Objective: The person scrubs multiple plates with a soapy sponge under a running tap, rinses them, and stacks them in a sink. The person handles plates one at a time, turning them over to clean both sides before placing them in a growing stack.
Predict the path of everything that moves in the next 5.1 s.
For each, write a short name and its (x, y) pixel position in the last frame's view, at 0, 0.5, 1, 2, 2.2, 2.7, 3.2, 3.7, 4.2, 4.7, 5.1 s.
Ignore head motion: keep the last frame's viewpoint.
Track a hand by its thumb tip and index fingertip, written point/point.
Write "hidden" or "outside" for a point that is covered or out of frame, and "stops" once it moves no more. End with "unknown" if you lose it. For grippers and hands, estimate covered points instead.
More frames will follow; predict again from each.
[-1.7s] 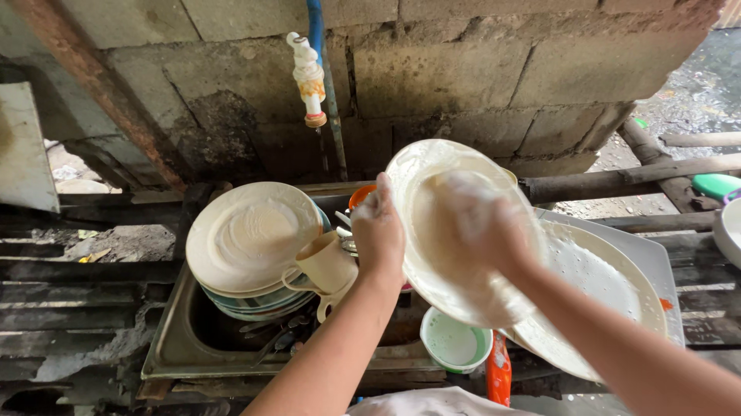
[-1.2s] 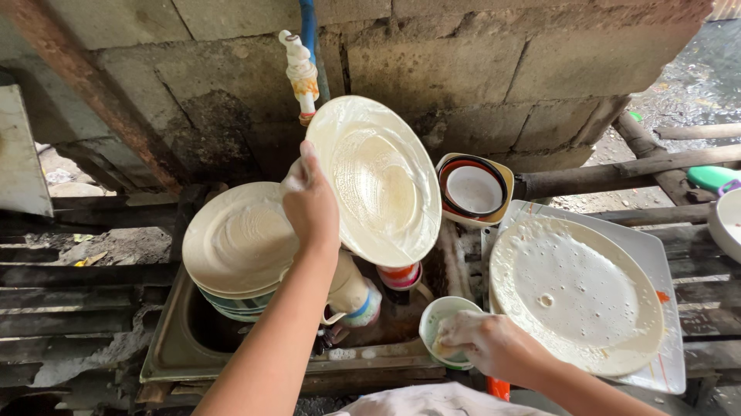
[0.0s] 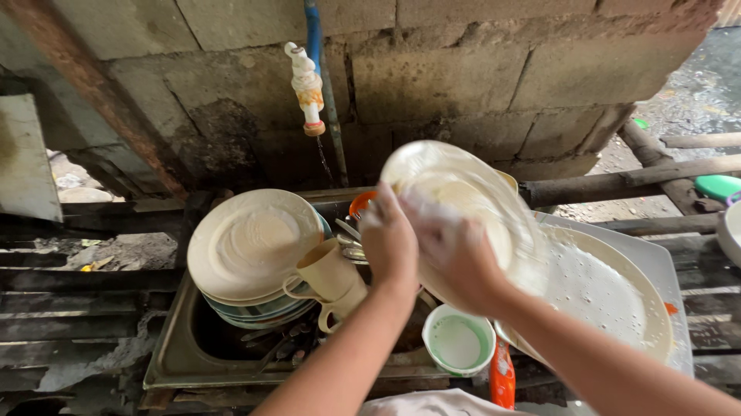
cream plate: (463, 226) (446, 221) (503, 275) (505, 286) (483, 247) (476, 231) (422, 205) (469, 222) (455, 163) (459, 228) (395, 193)
soapy yellow sponge: (415, 208) (417, 238) (451, 158) (455, 173) (509, 158) (421, 192) (433, 243) (415, 230) (577, 137) (500, 147) (385, 276)
left hand: (383, 188)/(404, 210) (360, 179)/(386, 187) (452, 218)/(448, 218) (451, 224)/(461, 207) (429, 199)/(431, 181) (382, 180)/(409, 207) (340, 176)/(365, 182) (372, 166)/(394, 186) (374, 164)/(388, 180) (374, 175)/(382, 172) (300, 184)/(322, 184)
right hand: (424, 239)/(420, 233) (416, 257)/(404, 227) (457, 165)/(463, 157) (466, 164)/(471, 150) (498, 150)/(504, 159) (423, 220)/(414, 185) (446, 256)/(429, 223) (413, 275)/(408, 209) (547, 123)/(548, 135) (489, 144)/(509, 130) (390, 294)/(381, 266)

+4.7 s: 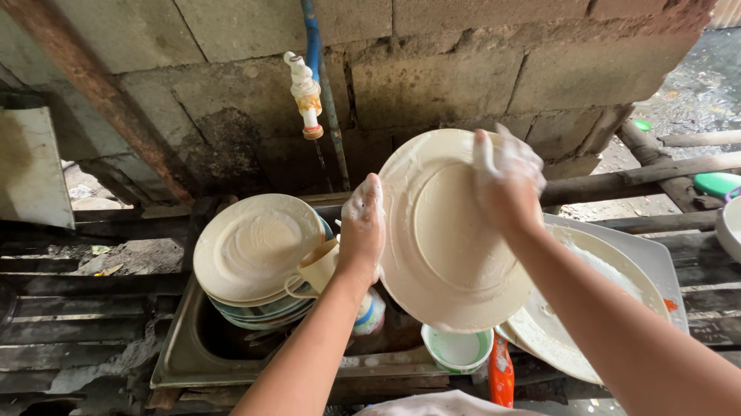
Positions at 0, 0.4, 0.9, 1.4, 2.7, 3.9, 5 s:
cream plate: (455, 229) (391, 197) (419, 227) (425, 197) (368, 232) (333, 227) (242, 249)
soapy yellow sponge: (496, 150) (382, 276) (384, 188) (525, 145) (395, 250) (411, 210) (436, 265)
left hand: (372, 178)/(380, 175) (301, 188)/(322, 188) (345, 179)/(356, 178) (316, 188)/(331, 195) (284, 212)/(305, 213) (285, 225)/(277, 213) (230, 282)/(217, 287)
right hand: (485, 147)/(504, 133) (388, 294)/(379, 266) (398, 200)/(411, 163) (548, 137)/(520, 144) (435, 260)/(407, 235) (406, 195)/(418, 217) (434, 243)/(426, 258)

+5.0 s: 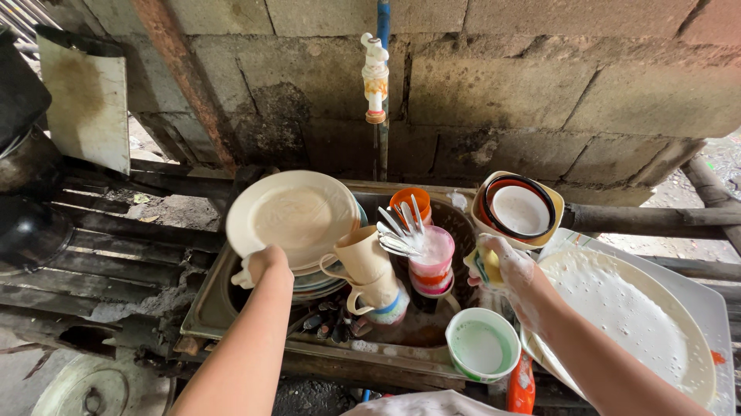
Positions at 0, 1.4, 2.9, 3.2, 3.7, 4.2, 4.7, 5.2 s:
cream plate: (291, 220) (308, 216) stops
cream plate: (619, 329) (619, 329) (642, 282) (627, 283) (610, 310) (611, 299) (594, 281) (575, 257)
soapy yellow sponge: (486, 263) (491, 342) (591, 204) (568, 189) (576, 188) (560, 178) (578, 170) (517, 180)
left hand: (274, 250)/(261, 253) (468, 314)/(471, 321) (567, 206)/(564, 206) (547, 197)/(546, 207) (567, 231)/(559, 212) (558, 227)/(556, 224) (540, 216)/(547, 204) (485, 173)/(501, 210)
right hand: (488, 241)/(475, 255) (480, 353)/(481, 348) (583, 226)/(592, 197) (561, 199)/(570, 166) (586, 183)/(591, 166) (572, 166)/(571, 173) (579, 165)/(581, 165) (526, 187)/(542, 164)

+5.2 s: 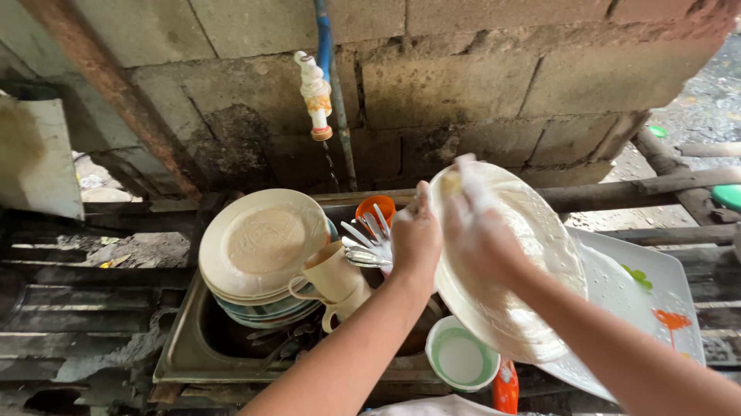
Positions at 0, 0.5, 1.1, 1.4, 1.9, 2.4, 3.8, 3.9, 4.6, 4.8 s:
cream plate: (506, 261) (492, 262) (433, 223) (471, 251) (436, 233) (457, 240) (487, 207) (482, 216) (446, 226) (473, 251)
soapy yellow sponge: (456, 185) (445, 184) (443, 242) (430, 194) (411, 248) (409, 233) (613, 173) (595, 184) (490, 219) (463, 189)
left hand: (422, 183)/(444, 217) (415, 184)/(429, 222) (356, 176)/(384, 190) (385, 199)/(412, 213) (349, 195)/(379, 209) (363, 190)/(390, 203) (388, 173)/(388, 198) (391, 164)/(395, 189) (366, 191)/(377, 213) (390, 193)/(407, 211)
right hand: (464, 192)/(479, 166) (450, 191)/(465, 162) (430, 268)/(418, 249) (438, 221)/(432, 182) (423, 275)/(423, 270) (423, 262)/(414, 229) (594, 157)/(593, 164) (582, 168)/(581, 174) (488, 224)/(485, 204) (470, 222)/(469, 195)

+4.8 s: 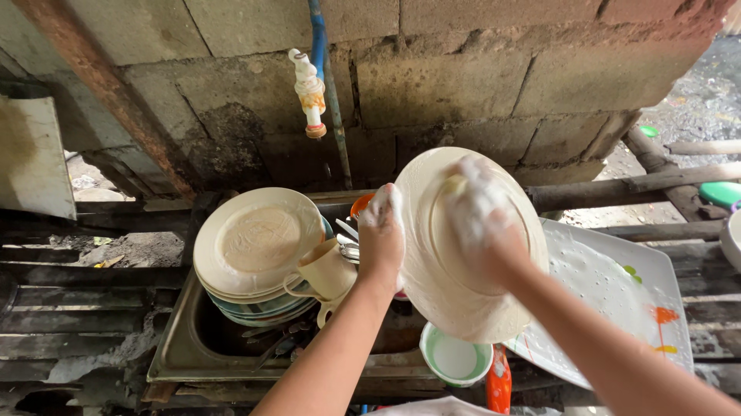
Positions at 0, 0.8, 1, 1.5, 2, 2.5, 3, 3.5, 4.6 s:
cream plate: (469, 245) (437, 243) (481, 277) (435, 215) (481, 204) (479, 249) (494, 272) (477, 245) (482, 284)
soapy yellow sponge: (460, 186) (503, 249) (501, 189) (471, 250) (605, 164) (566, 226) (439, 196) (405, 212) (433, 175)
left hand: (388, 189)/(404, 207) (359, 208)/(369, 219) (409, 204)/(420, 204) (349, 202)/(368, 203) (370, 214)/(391, 218) (379, 224)/(399, 227) (401, 214)/(410, 208) (385, 212)/(399, 211) (440, 222)/(442, 215)
right hand: (467, 218)/(466, 192) (505, 237)/(496, 234) (496, 175)/(494, 174) (479, 269)/(472, 240) (628, 141)/(598, 160) (590, 179)/(566, 190) (479, 199)/(471, 192) (408, 239)/(403, 208) (432, 167)/(447, 164)

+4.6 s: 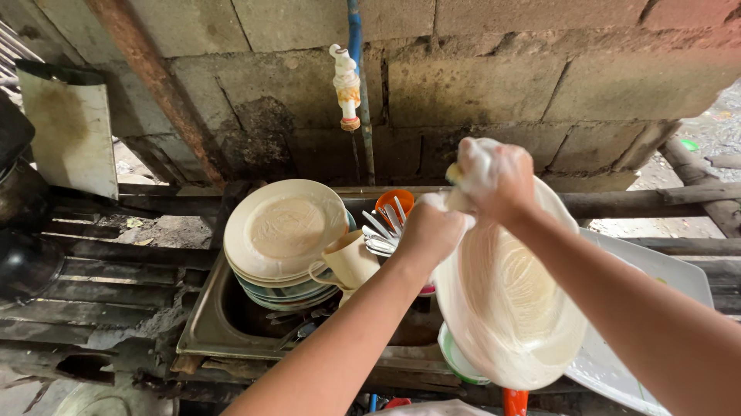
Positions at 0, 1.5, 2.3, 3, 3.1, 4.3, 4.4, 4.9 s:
cream plate: (509, 281) (513, 293) (513, 260) (491, 249) (489, 250) (449, 225) (435, 219) (503, 270)
soapy yellow sponge: (463, 172) (479, 179) (473, 183) (443, 202) (466, 180) (485, 202) (469, 228) (468, 150)
left hand: (471, 217)/(472, 210) (471, 229)/(474, 210) (419, 196)/(442, 214) (403, 191)/(421, 201) (403, 190)/(416, 197) (371, 182)/(386, 181) (356, 186)/(374, 184) (450, 201)/(448, 187)
right hand: (463, 163)/(478, 162) (480, 171)/(497, 168) (479, 195)/(469, 185) (442, 212)/(442, 212) (460, 197)/(465, 207) (492, 214)/(482, 207) (492, 244)/(485, 233) (460, 154)/(453, 145)

